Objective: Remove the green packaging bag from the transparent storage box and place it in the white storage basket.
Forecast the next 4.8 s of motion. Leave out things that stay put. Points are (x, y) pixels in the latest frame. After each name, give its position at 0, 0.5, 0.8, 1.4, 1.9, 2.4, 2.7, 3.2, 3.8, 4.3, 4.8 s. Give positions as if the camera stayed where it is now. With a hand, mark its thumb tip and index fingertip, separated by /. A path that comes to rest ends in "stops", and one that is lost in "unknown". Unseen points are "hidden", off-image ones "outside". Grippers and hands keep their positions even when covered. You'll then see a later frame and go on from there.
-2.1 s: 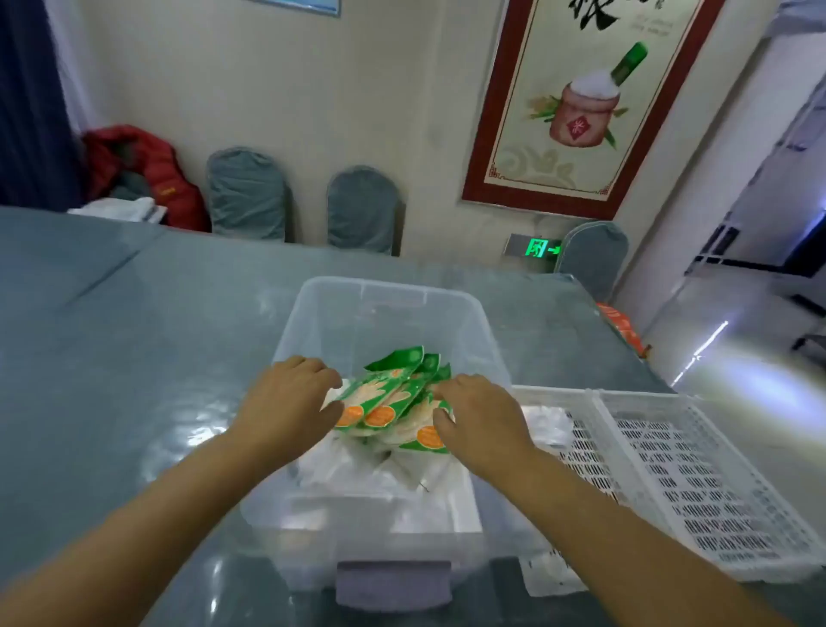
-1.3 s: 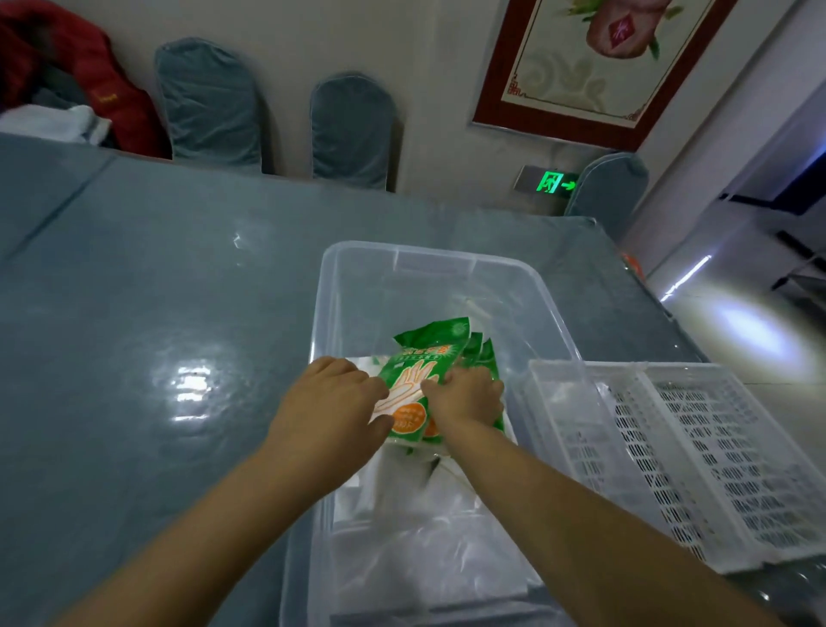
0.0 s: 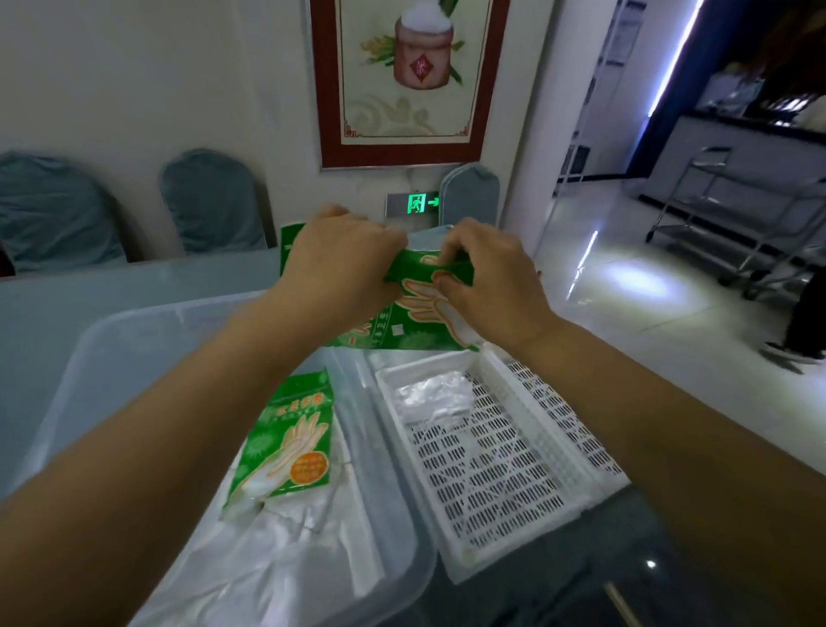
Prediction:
bunch of green glove packets: (387, 300) (496, 393) (499, 434) (487, 397) (554, 329) (541, 337) (532, 337) (537, 346) (541, 350) (547, 345) (541, 330)
left hand: (408, 282)/(391, 267) (483, 365)/(479, 358) (481, 415)/(475, 407) (468, 366)/(474, 369) (547, 314)/(543, 311) (532, 344)/(522, 315) (543, 371)/(535, 337) (550, 386)/(536, 347) (530, 347)/(516, 308) (548, 354)/(536, 324) (435, 332)/(417, 318)
right hand: (432, 278)/(443, 258) (515, 378)/(514, 369) (508, 412)/(507, 407) (507, 387)/(511, 384) (568, 313)/(573, 309) (540, 320)/(543, 317) (541, 322)/(541, 316) (542, 331)/(535, 324) (540, 331)/(537, 322) (546, 326)/(536, 306) (456, 305)/(447, 301)

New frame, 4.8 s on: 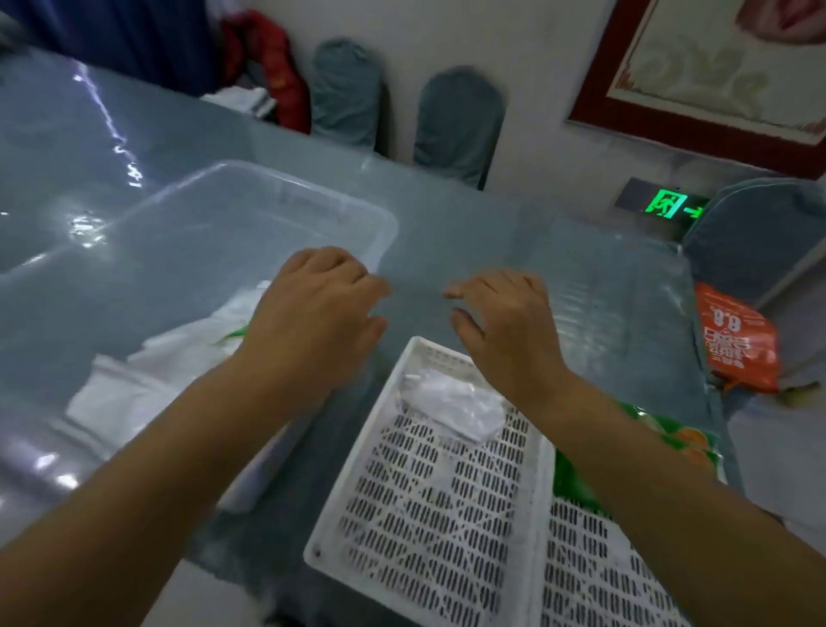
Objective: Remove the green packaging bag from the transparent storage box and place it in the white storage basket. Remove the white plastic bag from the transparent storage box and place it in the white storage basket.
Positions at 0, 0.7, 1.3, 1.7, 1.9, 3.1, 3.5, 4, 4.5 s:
single green glove packet: (237, 334) (342, 329) (300, 327) (375, 337) (387, 346) (629, 501) (632, 500) (646, 500) (638, 495)
left hand: (378, 314)/(376, 287) (116, 303)/(134, 283) (133, 224)/(159, 223) (314, 285)/(348, 262) (369, 306)/(383, 290) (610, 467)/(630, 441) (599, 523)/(649, 487) (571, 497)/(619, 472) (387, 359)/(395, 340)
right hand: (462, 308)/(453, 297) (219, 361)/(226, 350) (290, 257)/(260, 249) (364, 298)/(367, 292) (441, 338)/(431, 320) (699, 492)/(699, 480) (662, 559)/(678, 498) (643, 551)/(656, 470) (489, 361)/(482, 326)

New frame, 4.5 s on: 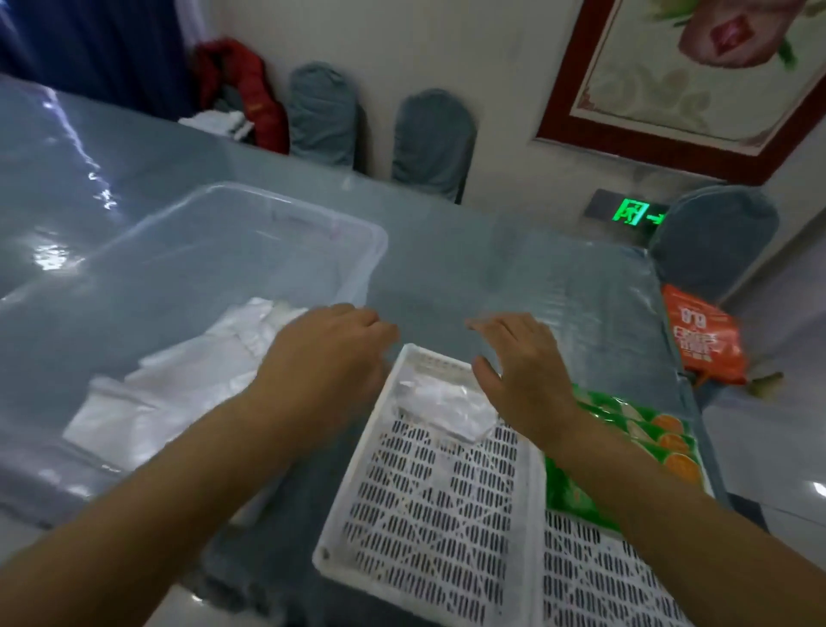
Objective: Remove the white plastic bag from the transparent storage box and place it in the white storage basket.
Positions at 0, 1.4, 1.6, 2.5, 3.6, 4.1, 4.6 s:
bunch of glossy white plastic bags: (142, 420) (145, 413) (142, 338) (464, 383) (446, 463) (442, 499) (401, 475)
left hand: (391, 357)/(396, 340) (77, 293)/(93, 292) (91, 308)/(111, 279) (419, 327)/(420, 252) (417, 449)/(416, 432) (434, 492)/(433, 470) (395, 512)/(390, 469)
right hand: (481, 357)/(473, 325) (154, 416)/(174, 388) (164, 340)/(179, 320) (468, 399)/(492, 403) (485, 490)/(473, 485) (470, 490)/(472, 478) (403, 476)/(425, 454)

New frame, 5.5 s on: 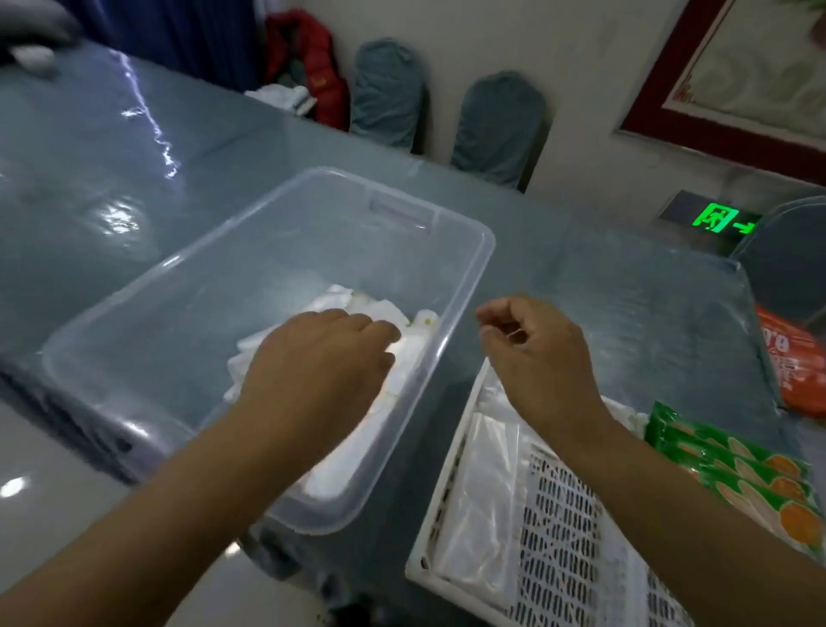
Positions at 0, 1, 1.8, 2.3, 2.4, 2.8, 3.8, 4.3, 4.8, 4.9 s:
rubber-banded white bag bundle: hidden (306, 336) (528, 246) (603, 523) (598, 526) (587, 526) (570, 546) stops
rubber-banded white bag bundle: (368, 420) (368, 420) (368, 420) (368, 420) (368, 420) (368, 420) (366, 405) (412, 186) (596, 314) (627, 378)
left hand: (388, 370)/(392, 347) (197, 291)/(203, 286) (456, 270)/(467, 225) (488, 372)/(497, 357) (475, 381)/(487, 372) (489, 373)/(493, 366) (383, 384)/(368, 374) (419, 183)/(423, 162) (566, 313)/(608, 300) (601, 359)/(645, 354)
right hand: (482, 327)/(473, 315) (329, 326)/(323, 314) (537, 202)/(553, 214) (591, 484)/(628, 491) (587, 491)/(623, 496) (569, 538)/(600, 510) (489, 331)/(490, 330) (484, 269)/(476, 267) (639, 304)/(604, 306) (648, 351)/(609, 348)

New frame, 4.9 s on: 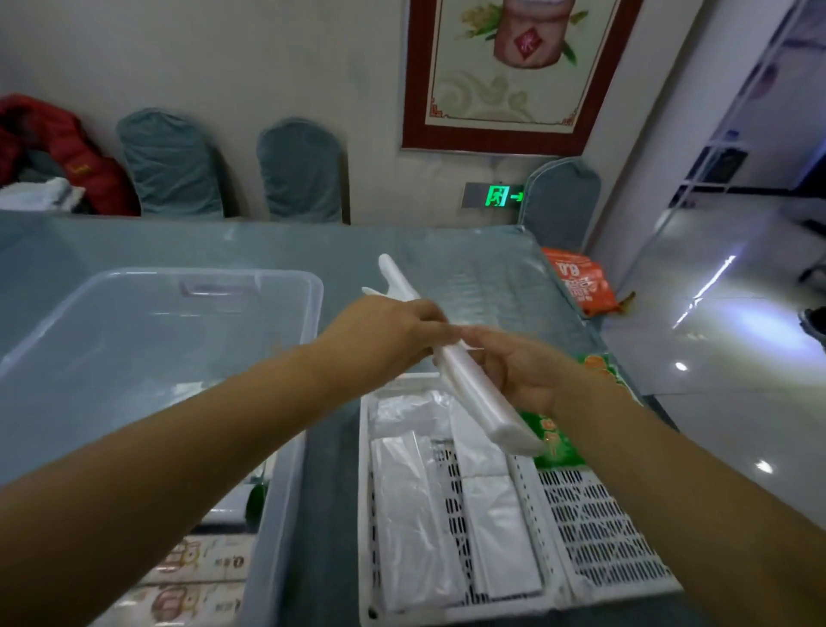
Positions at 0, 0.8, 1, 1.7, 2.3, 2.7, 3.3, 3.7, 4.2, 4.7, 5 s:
rubber-banded white bag bundle: (454, 359) (473, 490) stops
small translucent plastic bag: (410, 414) (410, 414) (410, 414) (416, 399) (461, 362) (575, 386) (579, 393) (576, 400) (581, 406) (577, 413) (576, 412)
left hand: (428, 355)/(456, 337) (430, 472)/(434, 460) (414, 420)/(414, 401) (410, 415)/(400, 396) (441, 379)/(432, 372) (560, 392)/(553, 382) (553, 415)/(557, 379) (557, 420)/(566, 380) (575, 422)/(572, 381) (564, 432)/(563, 383) (557, 424)/(544, 372)
right hand: (457, 333)/(437, 340) (476, 494)/(468, 455) (479, 466)/(472, 455) (469, 481)/(463, 464) (487, 404)/(497, 375) (588, 385)/(597, 368) (596, 398)/(613, 355) (587, 417)/(580, 385) (597, 418)/(589, 390) (602, 423)/(595, 390) (589, 410)/(584, 364)

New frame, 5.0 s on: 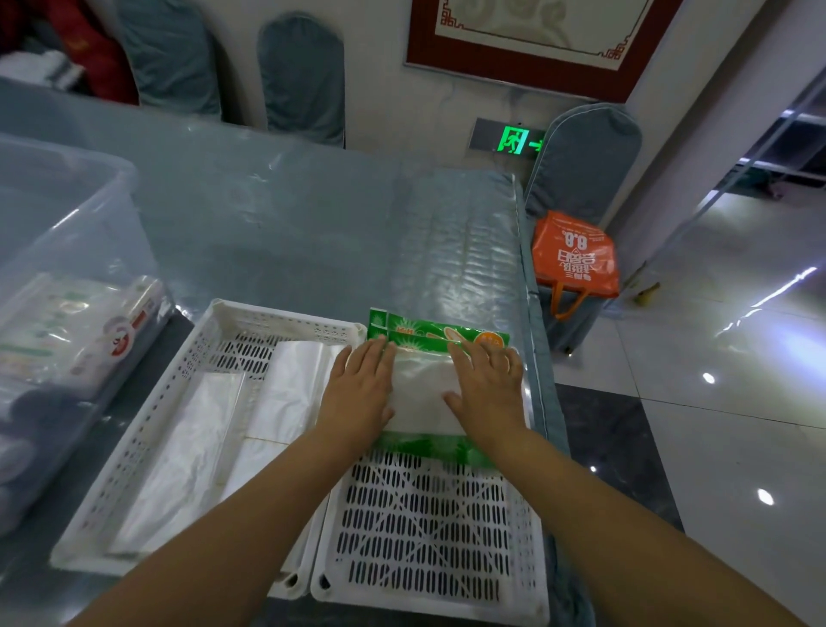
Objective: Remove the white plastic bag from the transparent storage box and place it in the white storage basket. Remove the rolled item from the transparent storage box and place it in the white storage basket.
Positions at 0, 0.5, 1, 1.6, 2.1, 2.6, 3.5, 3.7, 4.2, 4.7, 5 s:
roll with brown cartoon label: outside outside outside outside outside outside outside outside (245, 222) (411, 517) (408, 567)
plain white film roll: outside outside outside outside outside outside outside outside (57, 143) (372, 346) (431, 428)
left hand: (394, 400)/(391, 335) (391, 384)/(383, 327) (226, 321)/(227, 304) outside outside outside outside outside (27, 192)/(1, 97) (347, 376)/(371, 323) (416, 454)/(429, 400)
right hand: (442, 393)/(453, 338) (454, 393)/(453, 356) (294, 317)/(293, 307) outside outside outside outside outside (218, 266)/(251, 208) (417, 544)/(420, 485) (425, 580)/(419, 526)

